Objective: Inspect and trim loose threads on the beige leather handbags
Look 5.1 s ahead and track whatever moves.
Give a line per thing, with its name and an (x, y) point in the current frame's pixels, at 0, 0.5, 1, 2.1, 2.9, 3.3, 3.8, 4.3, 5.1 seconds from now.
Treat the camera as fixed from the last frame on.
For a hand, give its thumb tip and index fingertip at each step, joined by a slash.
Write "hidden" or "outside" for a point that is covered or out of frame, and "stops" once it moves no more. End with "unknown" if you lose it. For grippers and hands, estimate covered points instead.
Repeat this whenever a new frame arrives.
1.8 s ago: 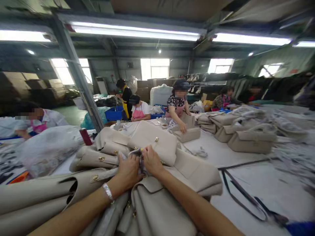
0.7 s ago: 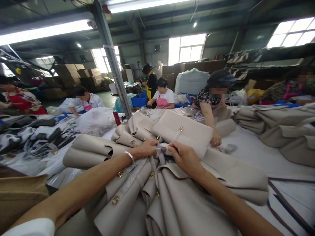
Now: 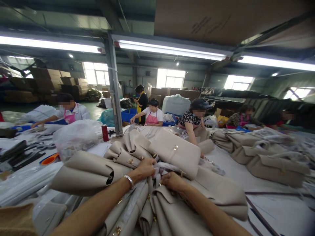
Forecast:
bundle of beige handbags: (145, 177) (146, 183) (151, 182) (150, 186) (148, 183) (152, 184) stops
dark tie strap: hidden hidden hidden (169, 180) (166, 182) (169, 185) (175, 204) (172, 187) (169, 169)
left hand: (151, 176)/(155, 171) (151, 176)/(155, 172) (154, 177)/(158, 172) (162, 183)/(161, 178) (161, 180)/(160, 175) (162, 179)/(161, 175) (160, 176)/(162, 173) (164, 176)/(164, 173) (163, 174)/(166, 171)
right hand: (163, 182)/(161, 187) (163, 175)/(163, 183) (168, 182)/(173, 191) (174, 184)/(176, 193) (174, 182)/(174, 185) (172, 191)/(179, 203) (183, 206)/(191, 218) unknown

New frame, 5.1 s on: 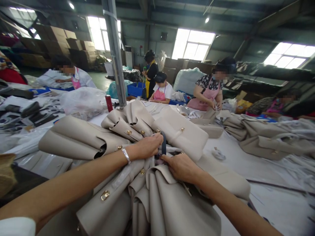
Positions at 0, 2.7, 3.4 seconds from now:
bundle of beige handbags: (143, 157) (154, 145) (142, 152)
dark tie strap: (163, 146) (170, 152) hidden
left hand: (156, 149)/(160, 146) (160, 145)/(159, 148) (157, 137)/(154, 138)
right hand: (169, 163)/(162, 159) (176, 158)/(175, 147) (169, 159)/(168, 155)

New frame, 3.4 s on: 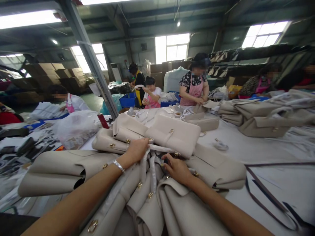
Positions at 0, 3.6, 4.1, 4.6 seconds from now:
bundle of beige handbags: (138, 164) (149, 147) stops
dark tie strap: hidden hidden (293, 234) outside
long dark strap: (263, 195) hidden outside outside

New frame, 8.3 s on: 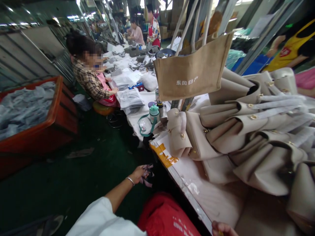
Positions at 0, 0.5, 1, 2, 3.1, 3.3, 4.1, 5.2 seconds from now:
beige leather handbag: (303, 200) (303, 200) (303, 200) (303, 200) outside outside outside outside
left hand: (150, 167)/(150, 168) (119, 158)/(120, 162) (150, 161)/(150, 162) outside outside unknown

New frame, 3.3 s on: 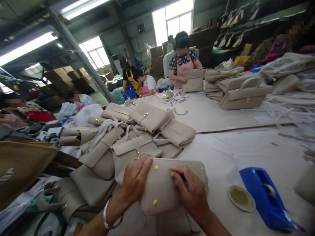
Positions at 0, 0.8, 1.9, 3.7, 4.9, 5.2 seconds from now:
beige leather handbag: (170, 184) (173, 202) (173, 201) (195, 201) (177, 177) (181, 179)
left hand: (153, 159)/(150, 171) (184, 182)/(183, 191) (193, 203)/(194, 213) (196, 235)/(193, 235) (162, 178)/(162, 184) (165, 178)/(165, 186)
right hand: (174, 174)/(170, 171) (195, 196)/(192, 201) (205, 213)/(206, 223) outside (187, 214)/(183, 211) (193, 215)/(187, 214)

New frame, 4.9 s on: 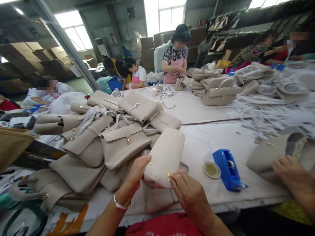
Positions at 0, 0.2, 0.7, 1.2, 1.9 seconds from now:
beige leather handbag: (165, 159) (167, 159) (168, 161) (169, 163) (170, 171)
right hand: (173, 181)/(170, 179) (177, 181)/(173, 181) (176, 178)/(173, 179) (178, 183)/(175, 183) (180, 170)/(179, 172)

